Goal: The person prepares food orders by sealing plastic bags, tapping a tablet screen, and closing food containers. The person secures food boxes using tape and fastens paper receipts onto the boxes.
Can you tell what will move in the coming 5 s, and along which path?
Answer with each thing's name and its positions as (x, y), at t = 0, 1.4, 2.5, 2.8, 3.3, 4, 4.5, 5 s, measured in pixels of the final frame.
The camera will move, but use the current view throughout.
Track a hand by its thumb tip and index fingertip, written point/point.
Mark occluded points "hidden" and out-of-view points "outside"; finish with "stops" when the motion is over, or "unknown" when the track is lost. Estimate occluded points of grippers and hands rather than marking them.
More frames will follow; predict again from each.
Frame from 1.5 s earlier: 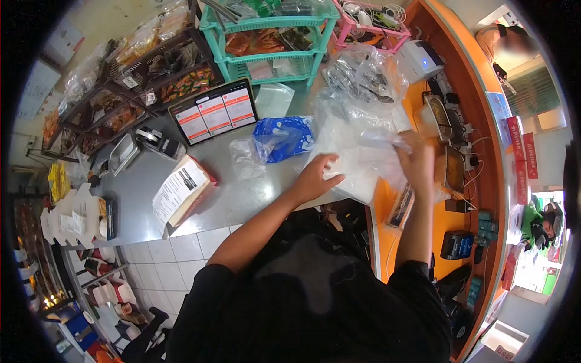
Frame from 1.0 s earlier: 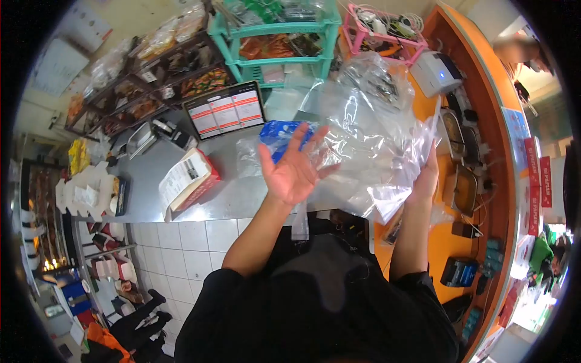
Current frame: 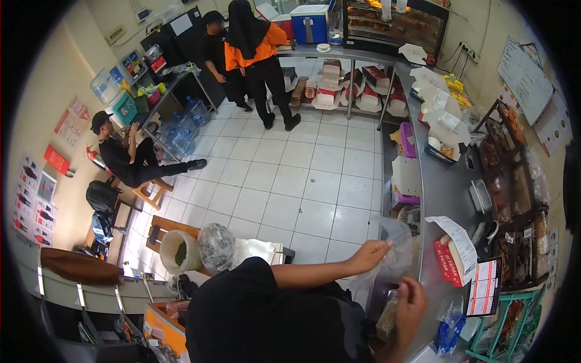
large clear plastic bag: (392, 263) (362, 240) (374, 263) (410, 248) (429, 258) (434, 284) (438, 280) (441, 283)
crumpled clear plastic glove: (454, 308) (454, 308) (454, 308) (451, 308) (454, 309) (429, 290) (433, 291) (438, 313)
left hand: (392, 249)/(383, 258) (338, 207)/(339, 201) (367, 238)/(370, 225) (402, 247)/(404, 226) (435, 277)/(435, 276) (436, 272)/(434, 276) (438, 284)/(434, 287) (448, 307)/(445, 309)
right hand: (402, 287)/(405, 283) (394, 250)/(396, 242) (445, 309)/(450, 310) (454, 309)/(465, 310) (459, 307)/(460, 305) (466, 329)/(470, 332) (467, 334)/(466, 335) (472, 332)/(472, 333)

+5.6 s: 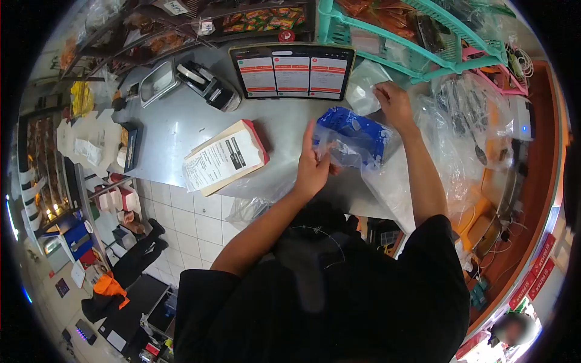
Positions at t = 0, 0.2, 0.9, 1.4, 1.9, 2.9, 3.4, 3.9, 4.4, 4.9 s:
large clear plastic bag: (259, 200) (262, 193) (261, 188) (259, 185) (265, 182) (269, 178) (253, 204) (279, 203) (223, 237) (181, 300)
crumpled clear plastic glove: (345, 148) (353, 144) (351, 145) (350, 148) (354, 155) (357, 151) (336, 160) (336, 144) (342, 186) (184, 308)
small clear plastic pouch: (366, 88) (367, 87) (370, 86) (369, 88) (365, 94) (369, 115) (351, 184) (352, 152) (354, 163) (194, 292)
left hand: (331, 151)/(322, 128) (332, 146)/(340, 138) (331, 144)/(325, 123) (324, 152)/(312, 126) (361, 122)/(355, 107) (358, 118)/(353, 112) (322, 161)/(323, 163) (235, 203)/(244, 207) (199, 245)/(202, 242) (173, 323)/(162, 279)
right hand: (376, 92)/(377, 87) (380, 91)/(382, 89) (390, 91)/(391, 87) (391, 90)/(391, 87) (371, 106)/(373, 102) (376, 114)/(373, 90) (355, 169)/(340, 146) (356, 140)/(365, 135) (362, 176)/(360, 156) (187, 310)/(180, 290)

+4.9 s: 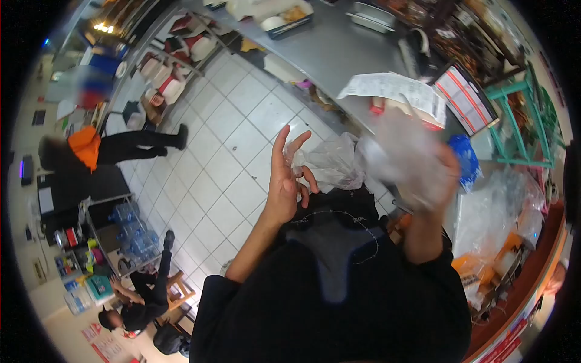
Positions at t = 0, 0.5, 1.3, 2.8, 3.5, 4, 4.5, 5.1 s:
large clear plastic bag: (331, 162) (243, 183) (296, 149) (278, 73) (382, 121) (411, 127) (454, 161) (467, 143)
red food box with receipt: (401, 98) (401, 98) (398, 90) (372, 47) stops
red food box with tan lid: hidden (396, 116) (396, 116) (300, 101) (335, 65) (379, 102) (407, 125) (407, 136)
left hand: (286, 184)/(284, 126) (269, 228)/(259, 196) (285, 169)/(272, 160) (310, 137)/(310, 94) (329, 183)/(291, 148) (439, 194)/(442, 192) (434, 126)/(437, 117) (437, 118)/(434, 125)
right hand: (415, 160)/(407, 135) (261, 187)/(257, 178) (407, 107)/(403, 81) (304, 128)/(305, 79) (321, 68)/(354, 45) (384, 97)/(388, 79) (439, 145)/(434, 137) (472, 127)/(476, 107)

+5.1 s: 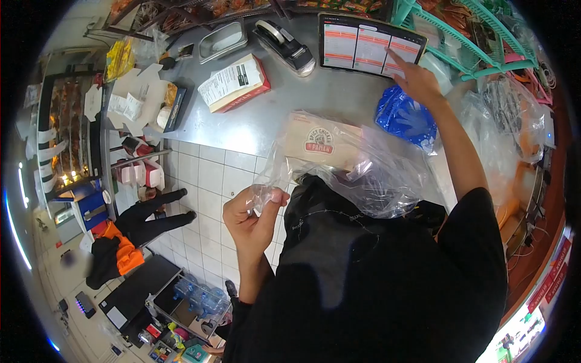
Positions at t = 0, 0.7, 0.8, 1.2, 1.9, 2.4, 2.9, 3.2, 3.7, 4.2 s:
large clear plastic bag: (350, 168) (347, 170) (348, 172) (348, 174) (300, 188) (270, 197) (229, 190) (242, 173) (273, 192) (324, 160)
red food box with receipt: (234, 83) (234, 83) (234, 83) (234, 83) (224, 90) (222, 87) (330, 161) (325, 150) (358, 151) (338, 138)
left hand: (275, 191)/(280, 195) (257, 206)/(249, 177) (259, 210)/(249, 180) (261, 217)/(253, 186) (270, 243)/(252, 195) (262, 233)/(242, 200) (225, 192)/(225, 175) (236, 177)/(235, 161) (250, 189)/(243, 166) (256, 187)/(244, 159)
right hand: (397, 76)/(388, 49) (401, 72)/(395, 44) (404, 70)/(397, 42) (398, 84)/(388, 61) (238, 113)/(210, 97) (220, 106)/(179, 96) (327, 159)/(280, 119) (353, 189)/(328, 163) (375, 191)/(340, 162) (325, 175)/(294, 144)

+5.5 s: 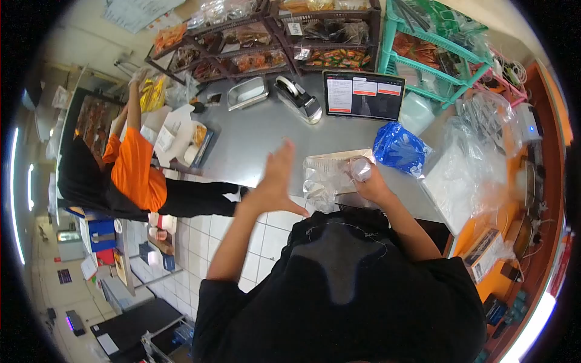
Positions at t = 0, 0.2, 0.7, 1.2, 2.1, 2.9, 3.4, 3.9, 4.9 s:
large clear plastic bag: (336, 177) (344, 171) (332, 165) (333, 177) (322, 159) (348, 183) (286, 167) (269, 169) (284, 167)
red food box with receipt: (338, 172) (344, 168) (351, 171) (338, 179) (333, 159) (357, 192) (293, 169) (271, 170) (288, 166)
red food box with tan lid: hidden hidden hidden hidden (355, 163) (366, 217) (307, 186) (297, 184) (278, 180)
left hand: (306, 214)/(292, 145) (334, 182)/(335, 158) (347, 186)/(346, 160) (345, 180)/(352, 163) (302, 151)/(290, 151) (318, 235)/(293, 238) (262, 170)/(252, 161) (275, 181)/(273, 164) (292, 158)/(289, 154)
right hand: (350, 173)/(350, 165) (351, 180)/(348, 162) (330, 173)/(324, 153) (345, 207)/(357, 180) (335, 208)/(346, 199) (332, 184)/(301, 197) (320, 158)/(312, 166) (251, 96)/(253, 94) (315, 119)/(317, 122)

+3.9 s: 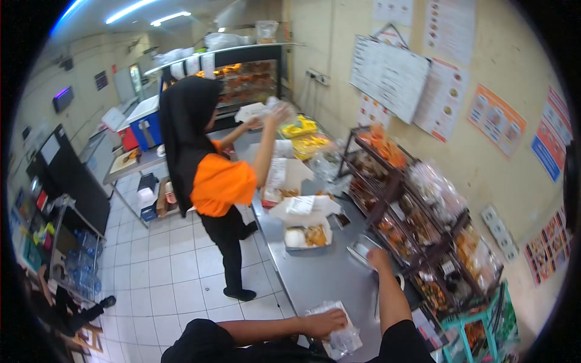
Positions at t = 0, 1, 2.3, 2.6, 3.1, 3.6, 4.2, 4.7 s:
large clear plastic bag: (336, 329) (344, 336) (346, 345) (344, 347) (348, 345) (353, 345) stops
red food box with receipt: (336, 330) (347, 339) (347, 345) (344, 349) (353, 344) (360, 346) stops
red food box with tan lid: (330, 348) (324, 334) hidden hidden hidden (337, 360) stops
left hand: (329, 338)/(342, 330) (358, 339)/(357, 333) (361, 353)/(365, 342) (358, 354)/(358, 347) (350, 352)/(353, 349) (353, 346)/(358, 344) stops
right hand: (368, 255)/(369, 254) (398, 336)/(396, 338) (365, 362)/(368, 360) (353, 352)/(354, 355) (351, 355)/(352, 354) (357, 352)/(354, 351) (348, 353)/(347, 356) (348, 353)/(346, 356)

